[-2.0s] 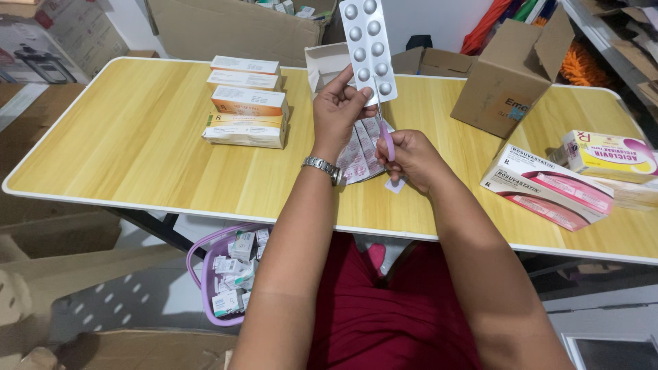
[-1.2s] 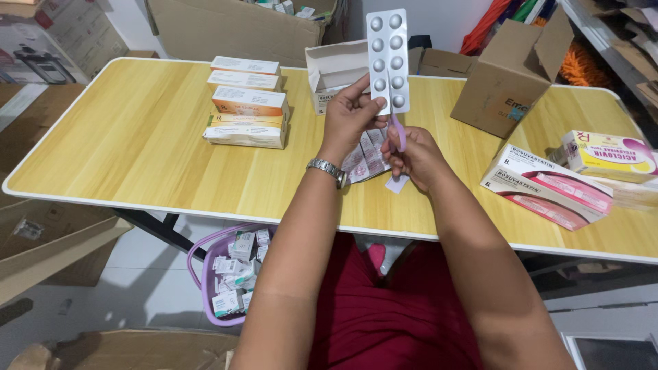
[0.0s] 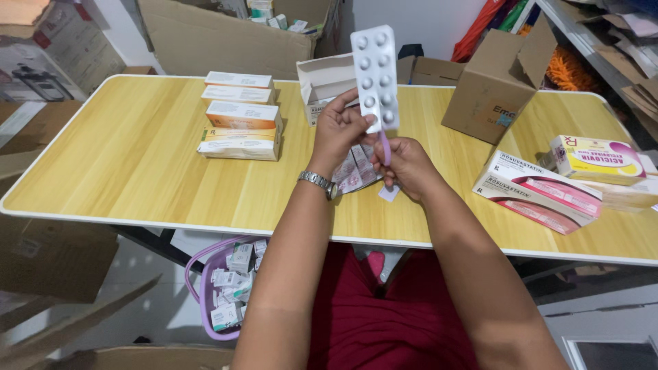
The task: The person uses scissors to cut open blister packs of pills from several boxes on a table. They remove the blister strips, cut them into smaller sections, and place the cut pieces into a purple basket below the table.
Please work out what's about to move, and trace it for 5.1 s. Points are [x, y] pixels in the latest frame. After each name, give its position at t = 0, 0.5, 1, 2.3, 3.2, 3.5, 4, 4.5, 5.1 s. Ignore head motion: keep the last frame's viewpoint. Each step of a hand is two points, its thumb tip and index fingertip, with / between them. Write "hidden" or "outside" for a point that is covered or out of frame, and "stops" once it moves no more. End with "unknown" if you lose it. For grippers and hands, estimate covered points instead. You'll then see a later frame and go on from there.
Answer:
purple-handled scissors: [385, 140] [392, 135] [392, 136] [402, 137] [397, 138] [392, 145] [384, 149] stops
silver pill blister strip: [367, 82] [374, 94] [376, 94] [384, 111] [383, 115] [375, 123] [366, 132] [374, 141] [372, 143]
silver pill blister strip: hidden hidden hidden [403, 98] [401, 110] [394, 116] [384, 123] [391, 124] [391, 125]
left hand: [372, 117]/[367, 89] [378, 129]/[373, 98] [379, 129]/[373, 101] [388, 150]/[376, 98] [387, 152]/[379, 101] [358, 118]/[370, 104] [357, 111]/[360, 117] [367, 119]/[375, 122] [369, 117]/[376, 120]
right hand: [378, 144]/[377, 158] [386, 137]/[380, 153] [386, 138]/[377, 153] [396, 137]/[384, 143] [389, 140]/[384, 151] [383, 147]/[378, 154] [376, 155]/[373, 161] [379, 149]/[369, 153] [374, 151]/[370, 161]

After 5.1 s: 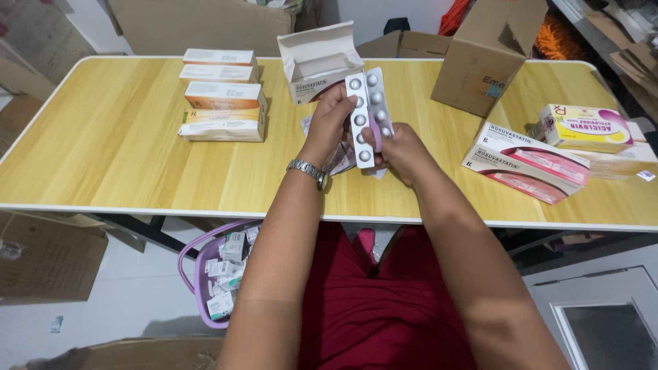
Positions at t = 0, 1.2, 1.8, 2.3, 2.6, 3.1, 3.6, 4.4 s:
purple-handled scissors: [374, 128] [394, 93] [332, 58] [411, 16] [433, 34] [372, 65] [356, 91] [324, 129]
silver pill blister strip: [360, 120] [337, 107] [280, 84] [325, 125] [354, 121] [349, 132] [330, 111] [270, 110]
silver pill blister strip: [378, 101] hidden hidden [430, 153] stops
open Rosuvastatin box: [319, 64] [319, 64] [310, 59] [385, 11] [401, 30] [345, 59] [307, 81] [308, 89]
stack of foil blister packs: [342, 156] [342, 156] [342, 156] [337, 106] [370, 103] [388, 104] stops
left hand: [356, 93]/[363, 95] [340, 91]/[348, 88] [278, 95]/[272, 90] [338, 144]/[306, 122] [362, 130]/[339, 113] [361, 147]/[333, 138] [335, 122]/[330, 110] [282, 105]/[285, 98]
right hand: [362, 128]/[358, 139] [381, 107]/[387, 108] [341, 77]/[346, 46] [408, 39]/[426, 11] [421, 59]/[448, 32] [371, 85]/[383, 59] [350, 108]/[360, 77] [319, 144]/[321, 141]

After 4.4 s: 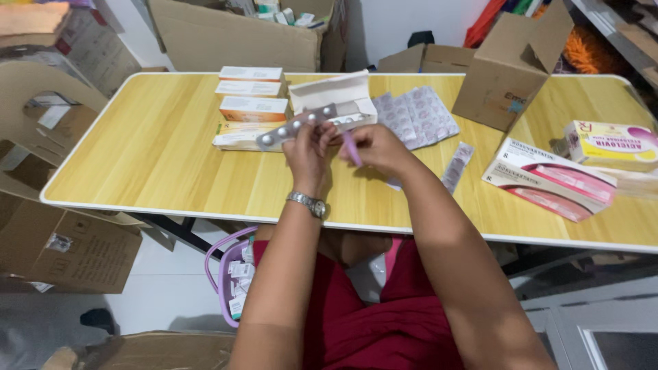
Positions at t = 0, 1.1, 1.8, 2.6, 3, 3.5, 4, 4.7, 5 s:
purple-handled scissors: [349, 143] [339, 140] [339, 138] [351, 129] [372, 119] [338, 145] [340, 142] stops
silver pill blister strip: [298, 124] [302, 123] [305, 117] [294, 120] [330, 120] [295, 113] [309, 117] stops
left hand: [309, 120]/[312, 113] [317, 116]/[315, 118] [320, 113]/[315, 112] [322, 116]/[316, 105] [338, 125]/[340, 120] [299, 113]/[301, 111] [313, 117]/[311, 114] [322, 120]/[302, 111] [321, 118]/[306, 110]
right hand: [342, 157]/[345, 154] [334, 143]/[337, 161] [335, 143]/[340, 161] [346, 139]/[344, 144] [356, 130]/[370, 110] [335, 158]/[340, 168] [336, 151]/[340, 169] [338, 145]/[345, 166] [338, 147]/[345, 166]

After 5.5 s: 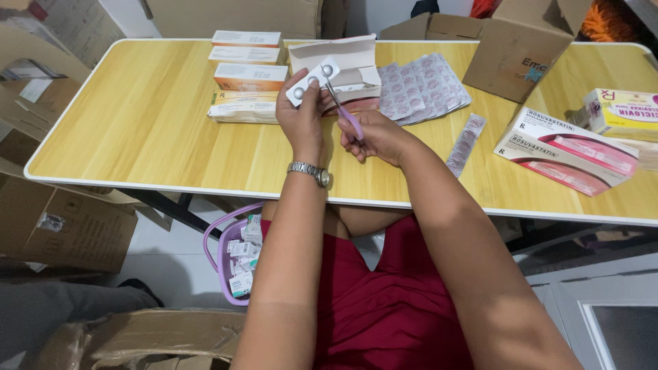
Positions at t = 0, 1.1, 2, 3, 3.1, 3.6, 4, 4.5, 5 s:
purple-handled scissors: [344, 111] [347, 109] [345, 108] [347, 108] [351, 103] [380, 86] [424, 55] [419, 60] [410, 124]
silver pill blister strip: [313, 81] [321, 80] [327, 79] [315, 79] [316, 76] hidden hidden hidden hidden
silver pill blister strip: [466, 144] [466, 144] [466, 144] [466, 144] [466, 144] [466, 144] [466, 144] [471, 162] [370, 138]
left hand: [314, 83]/[307, 71] [312, 86]/[302, 69] [321, 85]/[314, 68] [316, 82]/[307, 65] [315, 84]/[308, 65] [344, 90]/[344, 50] [412, 161]/[421, 139] [457, 182]/[461, 174] [343, 137]/[342, 126]
right hand: [341, 120]/[349, 141] [340, 115]/[350, 136] [341, 116]/[350, 139] [342, 115]/[349, 135] [344, 111]/[351, 132] [366, 91]/[368, 107] [414, 68]/[422, 79] [409, 84]/[434, 96] [415, 144]/[414, 110]

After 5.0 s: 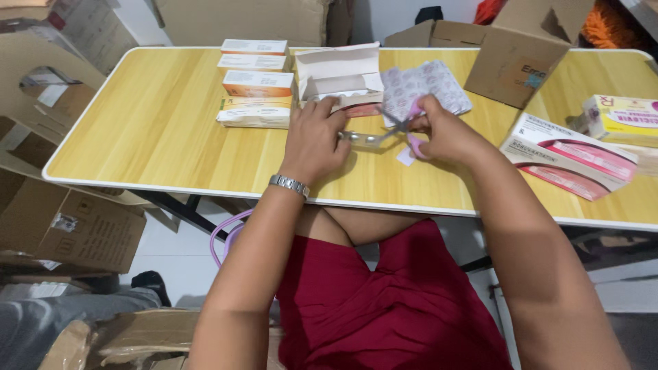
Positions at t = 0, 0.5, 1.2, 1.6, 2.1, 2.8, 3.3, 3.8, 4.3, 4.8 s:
purple-handled scissors: [406, 126] [419, 89] [374, 82] [388, 79] [366, 117] [352, 123] [353, 115] stops
silver pill blister strip: [362, 138] [354, 130] [336, 103] [321, 105] [304, 86] [299, 75] [317, 85] [315, 89] [316, 87] [309, 88]
stack of foil blister packs: [426, 89] [402, 90] [416, 95] stops
left hand: [340, 139]/[339, 128] [337, 140]/[335, 127] [324, 114]/[314, 101] [349, 107]/[349, 96] [316, 83]/[323, 72] [311, 72]/[314, 71] [330, 83]/[326, 82] [327, 85]/[325, 84] [328, 84]/[327, 81] [310, 82]/[320, 74]
right hand: [410, 146]/[410, 114] [409, 115]/[416, 87] [363, 101]/[379, 73] [365, 96]/[382, 71] [351, 131]/[359, 133] [343, 134]/[346, 145] [345, 119]/[347, 139] stops

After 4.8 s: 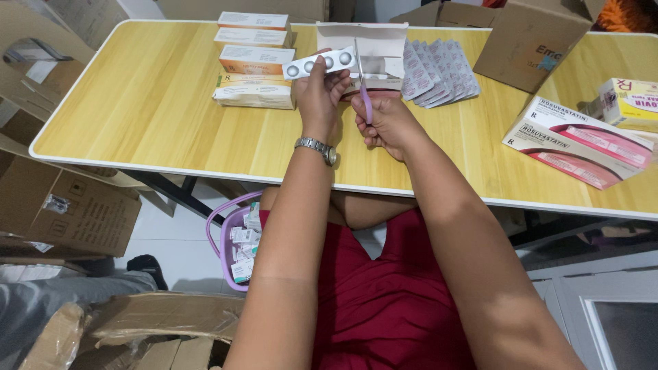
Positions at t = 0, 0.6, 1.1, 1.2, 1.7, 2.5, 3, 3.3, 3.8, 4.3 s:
silver pill blister strip: [319, 65] [312, 57] [334, 63] [335, 63] [333, 62] [331, 59] [330, 57] [342, 61] [341, 60] [336, 59]
left hand: [319, 59]/[329, 51] [312, 53]/[311, 54] [336, 59]/[329, 56] [336, 60]/[330, 57] [334, 61]/[328, 57] [316, 59]/[321, 52] [320, 58]/[322, 58] [331, 60]/[332, 57] [330, 60]/[331, 56] [318, 58]/[326, 69]

